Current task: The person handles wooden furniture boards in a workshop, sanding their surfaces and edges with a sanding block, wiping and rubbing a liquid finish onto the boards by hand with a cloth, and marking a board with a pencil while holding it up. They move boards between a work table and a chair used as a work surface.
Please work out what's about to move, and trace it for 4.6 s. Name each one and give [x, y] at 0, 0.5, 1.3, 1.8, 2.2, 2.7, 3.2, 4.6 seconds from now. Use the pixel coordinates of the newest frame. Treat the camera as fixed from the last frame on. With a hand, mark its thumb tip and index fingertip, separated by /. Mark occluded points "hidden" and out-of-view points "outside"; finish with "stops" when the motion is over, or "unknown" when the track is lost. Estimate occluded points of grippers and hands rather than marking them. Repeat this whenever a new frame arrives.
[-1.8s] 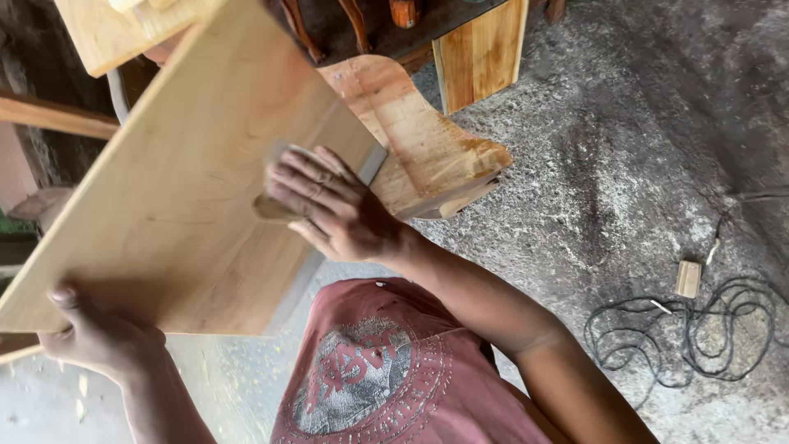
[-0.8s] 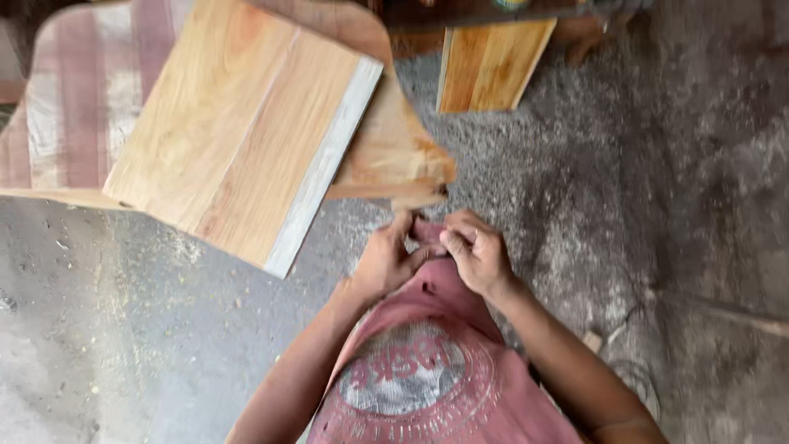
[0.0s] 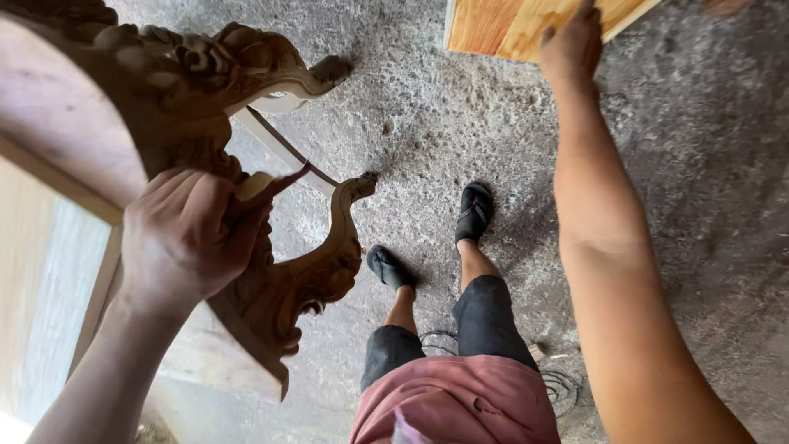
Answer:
folded reddish-brown sandpaper: [265, 187] [260, 192] [252, 197] [254, 194] [264, 181] [189, 263] [7, 428] outside
varnished orange and yellow wooden board: [550, 21] [533, 39] [489, 126] [490, 118] [549, 134] [673, 310] [695, 231] outside
left hand: [262, 200]/[221, 212] [255, 205]/[216, 223] [243, 212]/[209, 222] [237, 206]/[212, 229] [248, 193]/[230, 199] [193, 264]/[159, 268] [25, 439]/[13, 429] outside/[32, 440]

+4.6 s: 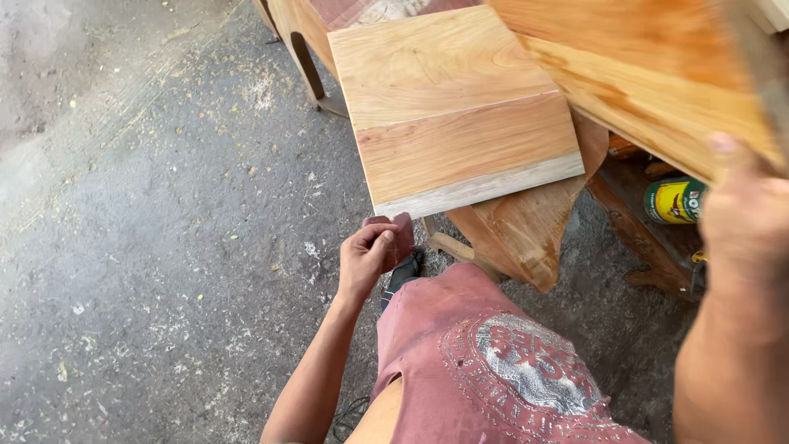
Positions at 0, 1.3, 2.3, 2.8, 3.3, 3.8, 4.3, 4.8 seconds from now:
folded reddish-brown sandpaper: [393, 234] [462, 262] [477, 253] [474, 256] [526, 231] hidden hidden hidden
varnished orange and yellow wooden board: [641, 68] [467, 141] [478, 135] stops
left hand: [388, 234]/[395, 231] [448, 235]/[448, 231] [462, 234]/[453, 232] [461, 235]/[453, 233] [541, 227]/[528, 221] outside/[710, 31] outside outside
right hand: [708, 158]/[717, 134] [640, 122]/[675, 100] outside unknown

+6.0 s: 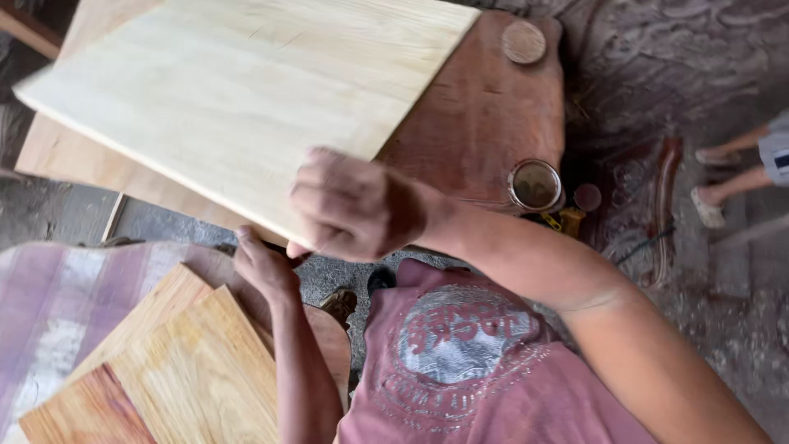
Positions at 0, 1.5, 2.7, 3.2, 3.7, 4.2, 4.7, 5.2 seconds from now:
folded reddish-brown sandpaper: hidden hidden hidden hidden hidden [336, 217] [338, 184] [342, 229]
pale cream wooden board: [259, 105] [247, 134] hidden hidden hidden hidden hidden hidden
tan unfinished wooden board: [117, 170] [254, 22] hidden hidden hidden hidden hidden hidden
left hand: [235, 232]/[271, 234] [175, 254]/[182, 252] unknown
right hand: [275, 248]/[309, 232] [319, 87]/[339, 48] unknown

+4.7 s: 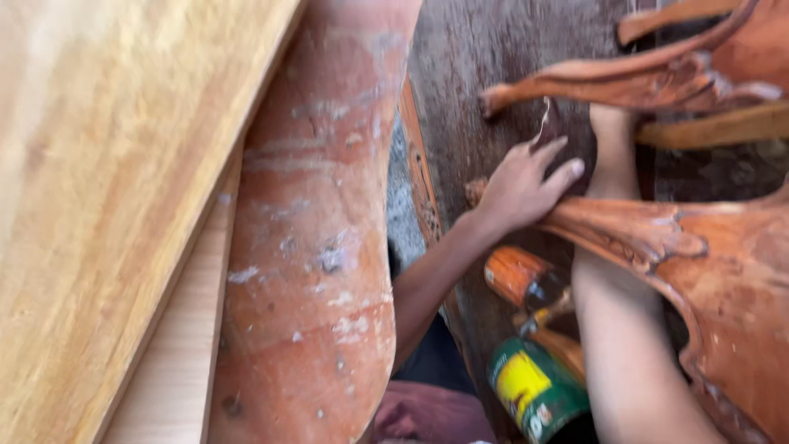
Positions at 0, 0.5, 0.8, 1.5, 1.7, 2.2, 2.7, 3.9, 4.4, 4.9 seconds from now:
folded reddish-brown sandpaper: [545, 126] [465, 172] [443, 321] outside hidden hidden hidden outside hidden hidden
varnished orange and yellow wooden board: [99, 173] [99, 173] [99, 173] [99, 173] [99, 173] [99, 173] [99, 173] [128, 157] hidden hidden
short black and yellow pencil: hidden [588, 105] [548, 252] outside outside outside outside hidden hidden hidden
left hand: [582, 167]/[564, 136] [502, 203]/[487, 176] [462, 384]/[456, 339] outside unknown
right hand: [597, 54]/[610, 35] [591, 90]/[603, 78] [541, 258]/[547, 247] outside outside outside outside unknown

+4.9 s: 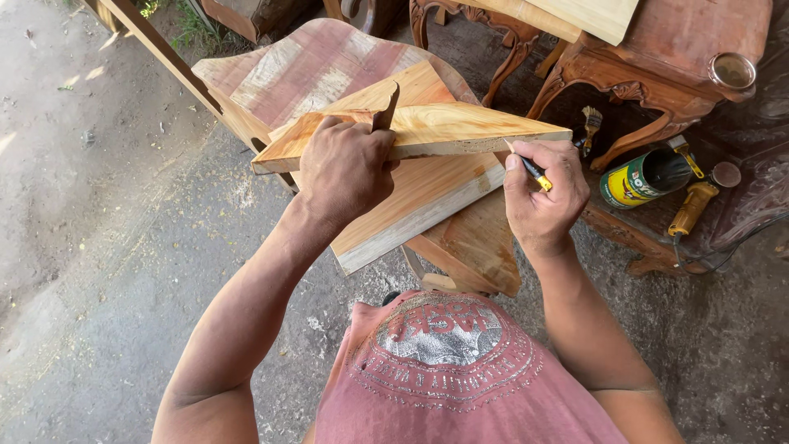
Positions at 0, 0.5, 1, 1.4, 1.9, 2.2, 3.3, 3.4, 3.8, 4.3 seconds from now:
folded reddish-brown sandpaper: [386, 110] [388, 109] [385, 109] [385, 109] [382, 106] [353, 111] [378, 101] stops
varnished orange and yellow wooden board: [422, 130] [422, 130] [418, 132] [418, 131] [417, 129] [418, 128] [437, 119] stops
short black and yellow pencil: [531, 168] [540, 169] [544, 169] [541, 169] [540, 183] [503, 183] [454, 164] [454, 168] [468, 159] [456, 193]
left hand: [387, 163]/[380, 160] [388, 164]/[380, 160] [382, 164]/[377, 159] [382, 163]/[378, 158] [382, 159]/[375, 154] [386, 156]/[353, 150] [397, 146]/[378, 144] [398, 147]/[379, 144] [409, 146]/[380, 144] [408, 145]/[382, 140]
right hand: [514, 156]/[521, 149] [519, 155]/[526, 148] [523, 157]/[528, 149] [521, 158]/[527, 152] [519, 170]/[530, 166] [481, 171]/[491, 166] [434, 150]/[438, 148] [438, 152]/[441, 151] [448, 148]/[453, 144] [441, 172]/[444, 173]

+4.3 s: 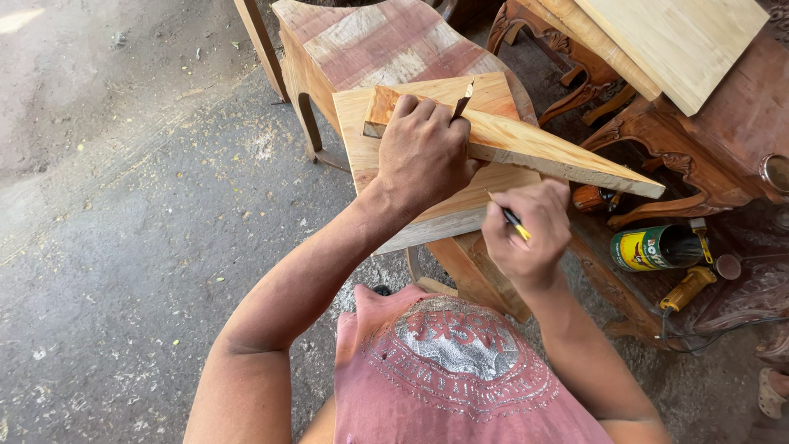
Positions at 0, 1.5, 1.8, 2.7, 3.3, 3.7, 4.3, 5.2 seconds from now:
folded reddish-brown sandpaper: [462, 102] [302, 188] [327, 117] [356, 91] outside [409, 81] [409, 98] [409, 97]
varnished orange and yellow wooden board: [512, 141] [448, 183] [448, 183] [447, 188] [589, 92] [566, 149] [567, 164] [570, 162]
short black and yellow pencil: [512, 218] [560, 247] [555, 256] [516, 133] [745, 138] [760, 221] [656, 196] [665, 190]
left hand: [473, 156]/[449, 143] [356, 212]/[324, 188] [378, 150]/[347, 128] [400, 112]/[367, 87] [448, 50]/[403, 5] [446, 148]/[415, 124] [451, 165]/[418, 139] [452, 167]/[417, 139]
right hand: [503, 193]/[507, 196] [547, 241]/[553, 234] [548, 248]/[548, 249] [512, 112]/[511, 125] [746, 139]/[724, 131] [741, 215]/[737, 194] [631, 176]/[649, 167] [636, 169]/[651, 163]

